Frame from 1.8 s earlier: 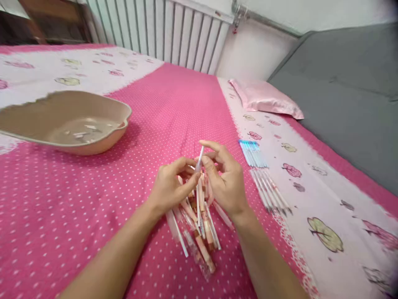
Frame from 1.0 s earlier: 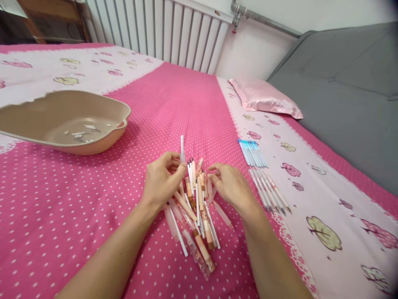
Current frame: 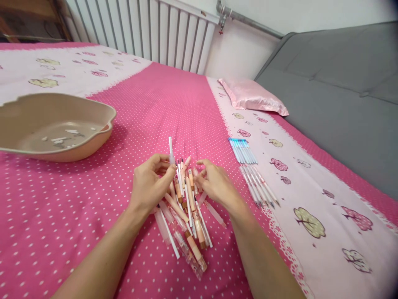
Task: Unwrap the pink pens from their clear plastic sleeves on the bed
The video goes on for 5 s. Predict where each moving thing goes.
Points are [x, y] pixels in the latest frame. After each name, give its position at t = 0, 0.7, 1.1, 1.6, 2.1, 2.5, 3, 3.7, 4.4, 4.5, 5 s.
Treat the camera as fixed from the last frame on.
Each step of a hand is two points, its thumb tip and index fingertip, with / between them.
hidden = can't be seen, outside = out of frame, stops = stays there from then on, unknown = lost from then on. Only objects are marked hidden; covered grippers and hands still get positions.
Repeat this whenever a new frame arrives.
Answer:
white pen refill with translucent grip section: [172, 156] [172, 156] [172, 157] [172, 157] [173, 157] [173, 157] [174, 158] [187, 168] [192, 175] stops
pink patterned pen barrel: [187, 163] [187, 163] [187, 163] [187, 163] [187, 163] [187, 163] [188, 163] [215, 139] [212, 135] [211, 135] [208, 136]
left hand: [176, 167]/[174, 162] [176, 167]/[175, 163] [176, 168]/[175, 162] [178, 167]/[175, 163] [178, 167]/[175, 163] [177, 167]/[175, 164] [178, 167]/[176, 164] [187, 179]/[189, 174] [189, 186]/[193, 184] stops
right hand: [197, 175]/[196, 164] [194, 180]/[195, 179] [194, 185]/[195, 178] [192, 182]/[190, 173] [185, 174]/[182, 170] [192, 172]/[190, 173] [194, 169]/[193, 160] [211, 146]/[211, 144] [209, 145]/[208, 141] [208, 145]/[208, 141] [206, 147]/[204, 142]

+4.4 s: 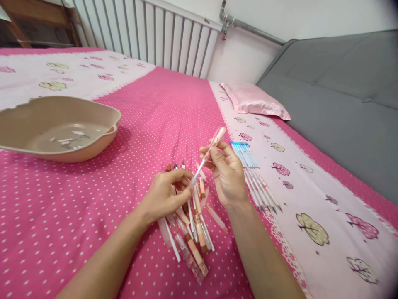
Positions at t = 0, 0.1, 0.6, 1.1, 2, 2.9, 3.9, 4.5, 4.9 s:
pink patterned pen barrel: [216, 140] [215, 139] [212, 140] [203, 146] [200, 146] [198, 146] [198, 145] [201, 146] [203, 146]
left hand: [191, 189]/[196, 186] [191, 189]/[195, 186] [192, 188]/[195, 186] [192, 183]/[194, 179] [192, 182]/[193, 179] [190, 182]/[195, 180] [195, 183]/[195, 178] stops
right hand: [212, 148]/[211, 144] [211, 148]/[211, 144] [209, 150]/[207, 145] [200, 155]/[199, 147] [196, 157]/[199, 148] [194, 161]/[193, 149] [193, 164]/[196, 152] [193, 163]/[198, 158] [194, 163]/[197, 154]

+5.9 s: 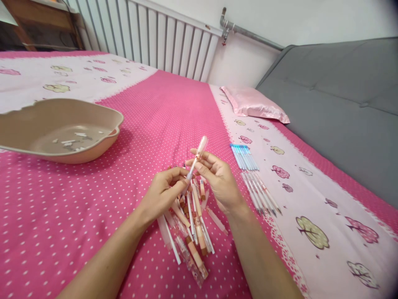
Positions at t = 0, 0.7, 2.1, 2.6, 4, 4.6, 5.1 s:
left hand: [190, 181]/[194, 182] [190, 180]/[193, 185] [191, 181]/[195, 181] [195, 182]/[197, 179] stops
right hand: [195, 163]/[191, 149] [194, 164]/[189, 151] [196, 164]/[190, 149] [194, 165]/[192, 155] [192, 169]/[196, 158] [196, 165]/[195, 150] [195, 167]/[197, 152]

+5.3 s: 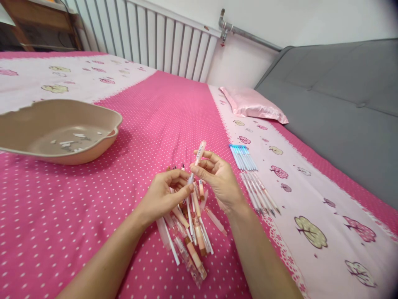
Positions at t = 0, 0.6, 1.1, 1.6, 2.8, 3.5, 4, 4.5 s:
right hand: [192, 169]/[196, 154] [196, 165]/[193, 151] [193, 167]/[195, 153] [193, 167]/[195, 153] [192, 167]/[195, 153] [196, 165]/[191, 146] [192, 170]/[190, 148] [190, 171]/[193, 153]

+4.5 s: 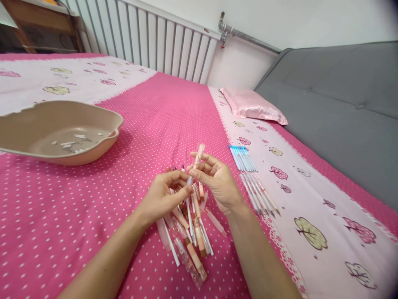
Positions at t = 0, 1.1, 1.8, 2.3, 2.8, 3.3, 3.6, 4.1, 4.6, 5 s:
white pen refill with translucent grip section: [190, 180] [190, 179] [189, 180] [189, 180] [191, 178] [190, 179] [188, 181] [187, 181] [187, 177] [174, 162]
pink patterned pen barrel: [199, 155] [198, 155] [198, 154] [197, 154] [197, 153] [196, 153] [194, 155] [194, 155] [192, 151] [165, 139]
left hand: [194, 187]/[197, 185] [195, 187]/[197, 185] [194, 185]/[199, 183] [194, 183]/[202, 183] [194, 186]/[198, 186] [196, 186]/[191, 186] [197, 189]/[187, 189] [196, 190]/[184, 188] [195, 184]/[189, 181] [179, 166]/[184, 164]
right hand: [190, 172]/[193, 154] [193, 170]/[194, 152] [195, 167]/[191, 149] [193, 172]/[189, 152] [193, 171]/[191, 155] [191, 171]/[189, 157] [190, 174]/[188, 160] [188, 174]/[186, 160] [189, 173]/[190, 155] [186, 172]/[187, 159]

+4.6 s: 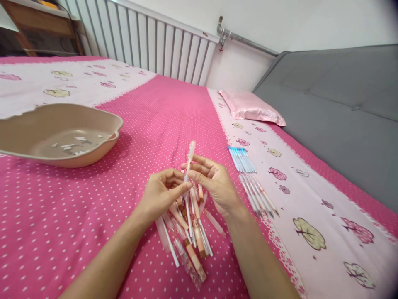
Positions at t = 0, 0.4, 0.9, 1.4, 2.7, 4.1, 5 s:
white pen refill with translucent grip section: [186, 179] [173, 164] [176, 169] [214, 172] hidden hidden hidden
pink patterned pen barrel: [191, 153] [165, 141] [163, 142] [211, 145] hidden hidden hidden
left hand: [195, 185]/[188, 182] [179, 167]/[183, 165] [175, 167]/[181, 161] [146, 189]/[142, 166] [83, 270]/[90, 232] [83, 268]/[93, 243] [83, 268]/[93, 245]
right hand: [189, 174]/[189, 157] [186, 174]/[186, 161] [175, 181]/[177, 174] [214, 184]/[213, 175] [277, 202]/[278, 200] [281, 210]/[277, 208] [284, 206]/[287, 203]

